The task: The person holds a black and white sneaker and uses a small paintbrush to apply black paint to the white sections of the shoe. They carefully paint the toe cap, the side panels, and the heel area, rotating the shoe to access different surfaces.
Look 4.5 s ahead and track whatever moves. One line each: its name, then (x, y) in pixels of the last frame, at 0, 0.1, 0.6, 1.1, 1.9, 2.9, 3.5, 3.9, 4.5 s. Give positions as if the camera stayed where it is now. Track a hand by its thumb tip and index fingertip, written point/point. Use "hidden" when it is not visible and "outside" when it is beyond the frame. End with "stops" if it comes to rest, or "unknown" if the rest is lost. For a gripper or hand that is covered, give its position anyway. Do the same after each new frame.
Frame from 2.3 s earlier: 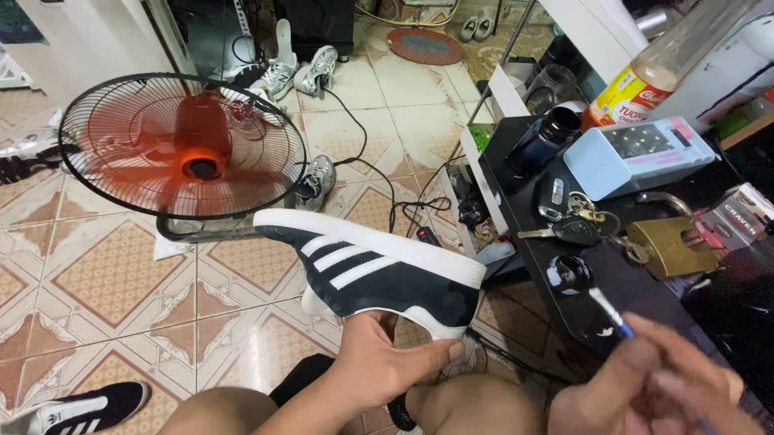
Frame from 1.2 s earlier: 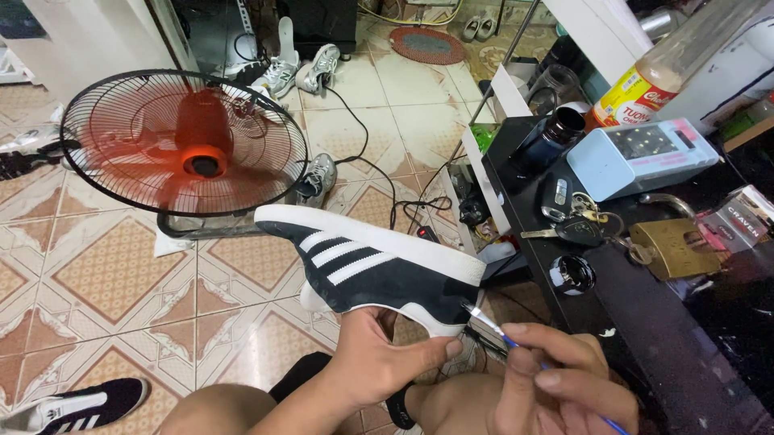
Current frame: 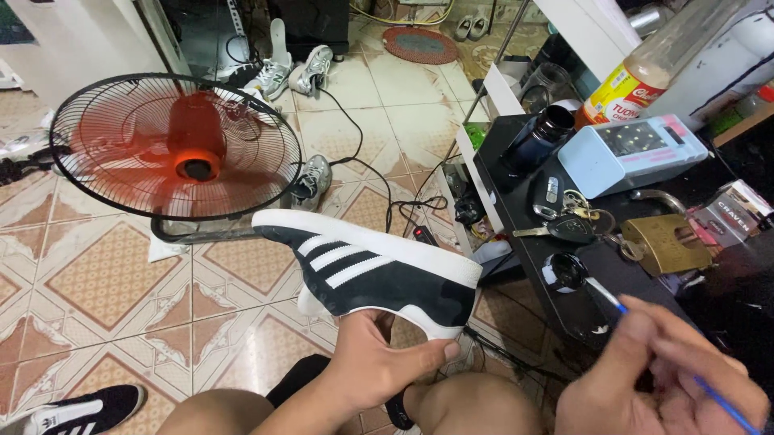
black and white striped sneaker: (373, 272) (371, 270) (370, 268) (369, 268) (370, 271) (387, 263) (389, 282) (379, 285) (373, 281)
small blue-handled paintbrush: (671, 354) (636, 352) (541, 356) (537, 363) (528, 357) (691, 353) (667, 339) (573, 352) (460, 368)
left hand: (450, 349)/(444, 306) (447, 348)/(443, 303) (446, 345)/(441, 301) (446, 348)/(442, 305) (449, 352)/(441, 304) (425, 338)/(429, 304) (377, 253)/(392, 293) (338, 227)/(371, 287) (328, 232)/(345, 299)
right hand: (620, 337)/(647, 355) (632, 344)/(653, 363) (503, 328)/(548, 348) (508, 336)/(548, 362) (494, 329)/(531, 354) (616, 299)/(650, 317) (618, 311)/(653, 327) unknown

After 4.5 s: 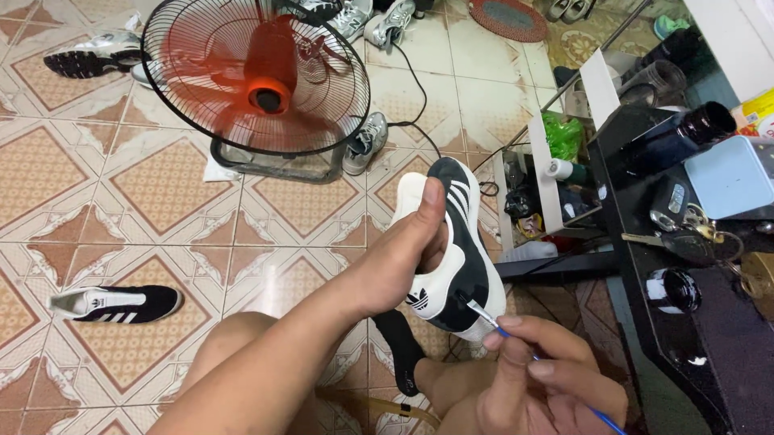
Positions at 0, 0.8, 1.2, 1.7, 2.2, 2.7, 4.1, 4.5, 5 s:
black and white striped sneaker: (460, 250) (462, 252) (462, 252) (462, 251) (466, 237) (469, 208) (468, 201) stops
small blue-handled paintbrush: (541, 362) (536, 366) (529, 362) (521, 372) (671, 423) outside hidden (584, 364) (583, 369)
left hand: (427, 187)/(420, 262) (431, 193)/(425, 262) (434, 194)/(428, 264) (435, 193)/(431, 258) (445, 219)/(440, 253) (488, 258)/(493, 232) (493, 259)/(489, 215) (488, 268)/(493, 230) (483, 268)/(490, 227)
right hand: (505, 343)/(550, 355) (500, 343)/(547, 358) (496, 339)/(539, 357) (491, 355)/(530, 366) (701, 409)/(666, 420) outside unknown

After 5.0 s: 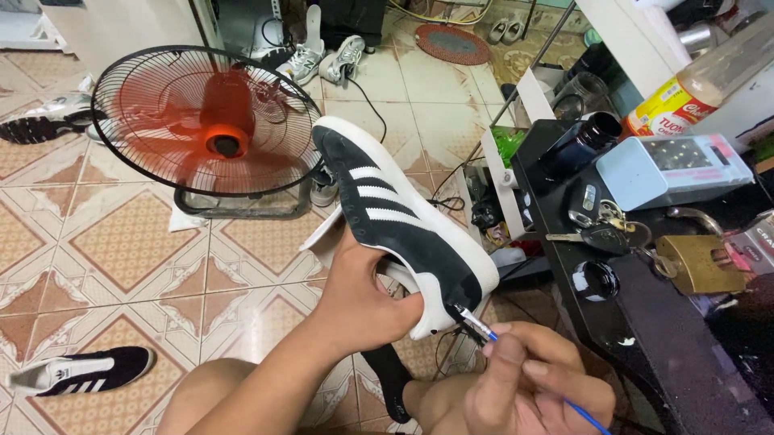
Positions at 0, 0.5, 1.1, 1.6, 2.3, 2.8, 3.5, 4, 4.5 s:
black and white striped sneaker: (402, 224) (401, 222) (402, 222) (404, 222) (401, 223) (394, 225) (410, 265) (433, 251) (414, 240)
small blue-handled paintbrush: (527, 366) (524, 366) (528, 365) (524, 364) (524, 371) (606, 387) (752, 361) (729, 353) (518, 375)
left hand: (427, 284)/(427, 245) (430, 285)/(428, 244) (432, 285)/(428, 246) (431, 285)/(431, 248) (432, 285)/(429, 245) (416, 277)/(419, 250) (443, 326)/(428, 266) (438, 297)/(424, 225) (430, 285)/(414, 217)
right hand: (499, 333)/(541, 356) (494, 332)/(537, 353) (502, 336)/(550, 357) (494, 334)/(540, 352) (493, 337)/(535, 359) (629, 382)/(634, 394) (669, 301)/(708, 326) (685, 331)/(716, 347) (499, 355)/(522, 369)

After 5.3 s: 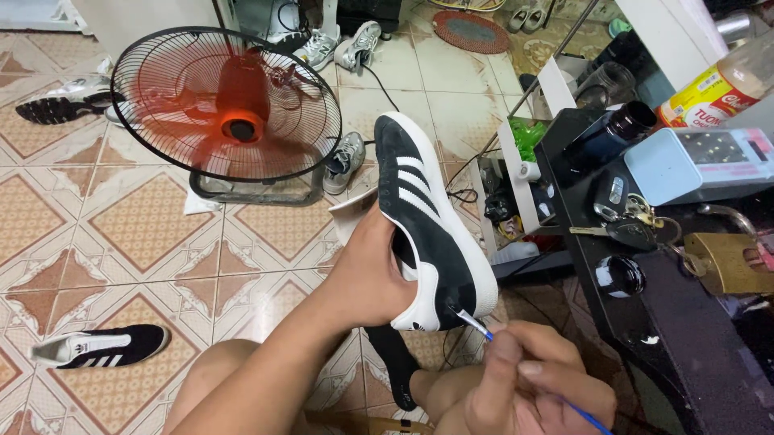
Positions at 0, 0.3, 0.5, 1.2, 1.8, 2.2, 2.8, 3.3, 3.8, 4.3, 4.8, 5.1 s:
black and white striped sneaker: (429, 221) (429, 220) (429, 220) (429, 220) (445, 235) (445, 234) (433, 226) (430, 221) (427, 222) (426, 222) (422, 225) (444, 236)
small blue-handled paintbrush: (525, 365) (525, 367) (523, 366) (544, 378) (756, 355) (761, 360) (554, 373) (535, 367) (533, 370) (537, 374) (607, 381) outside
left hand: (445, 273)/(431, 204) (443, 269)/(429, 195) (444, 270)/(428, 195) (457, 280)/(443, 209) (458, 285)/(444, 202) (457, 284)/(444, 208) (463, 286)/(448, 215) (443, 265)/(427, 194) (446, 264)/(426, 190) (443, 260)/(426, 193) (456, 282)/(439, 211) (463, 284)/(451, 208)
right hand: (500, 330)/(539, 356) (501, 331)/(537, 359) (498, 329)/(535, 358) (535, 332)/(555, 370) (693, 297)/(731, 325) (702, 313)/(740, 334) (544, 344)/(534, 366) (524, 328)/(556, 364) (510, 332)/(553, 365) (513, 333)/(548, 365) (614, 366)/(638, 393) (729, 325)/(757, 364)

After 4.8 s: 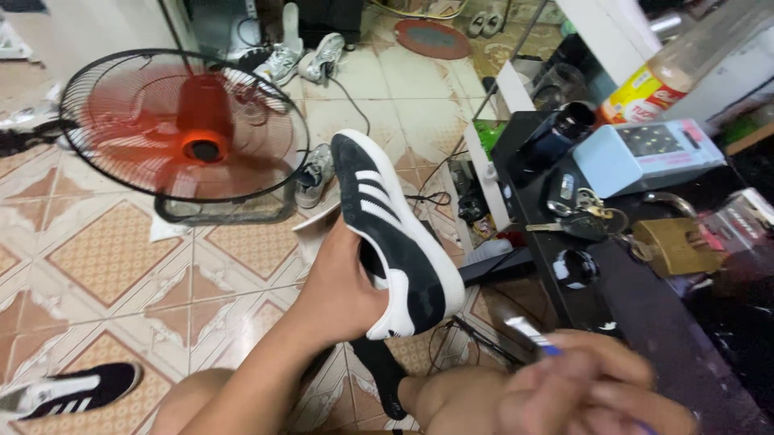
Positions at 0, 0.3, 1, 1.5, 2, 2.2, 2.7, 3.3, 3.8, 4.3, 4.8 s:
black and white striped sneaker: (392, 233) (414, 242) (414, 241) (404, 234) stops
small blue-handled paintbrush: (574, 369) (732, 370) (721, 354) (532, 366) (517, 363) (517, 361) (515, 363) (513, 368) (512, 367) (519, 364) (575, 356)
left hand: (428, 286)/(408, 219) (436, 287)/(419, 215) (434, 283)/(415, 212) (430, 277)/(403, 209) (418, 264)/(395, 201) (419, 265)/(396, 202) (418, 263)/(393, 202) (417, 262)/(392, 205) (420, 263)/(391, 201) (417, 262)/(391, 202) (422, 267)/(398, 207)
right hand: (579, 353)/(603, 377) (676, 305)/(703, 340) (650, 292)/(677, 318) (533, 338)/(541, 362) (504, 321)/(531, 355) (503, 321)/(519, 357) (509, 326)/(528, 361) (501, 329)/(528, 361) (493, 327)/(519, 357) (509, 323)/(524, 358) (600, 348)/(601, 375)

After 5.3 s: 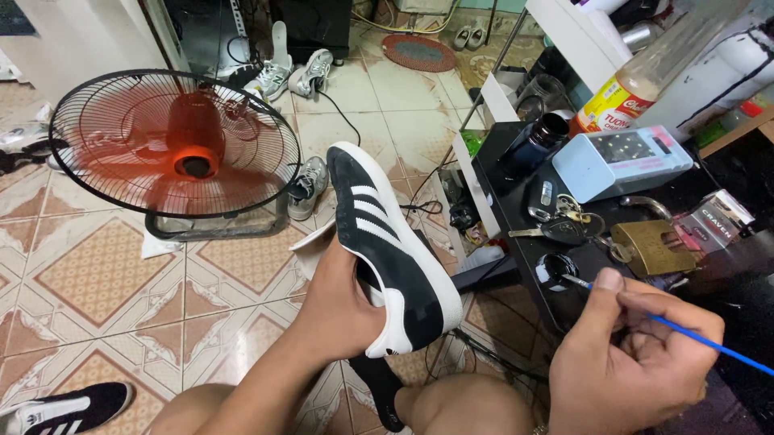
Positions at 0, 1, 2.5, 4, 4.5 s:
black and white striped sneaker: (387, 248) (374, 237) (373, 244) (378, 241) (381, 244)
small blue-handled paintbrush: (668, 324) (494, 367) (484, 371) (499, 367) (657, 330)
left hand: (410, 290)/(386, 221) (420, 294)/(398, 233) (417, 298)/(392, 232) (406, 285)/(379, 217) (420, 303)/(399, 236)
right hand: (607, 283)/(636, 300) (491, 333)/(495, 371) (481, 334)/(496, 370) (490, 331)/(516, 366) (609, 285)/(641, 308)

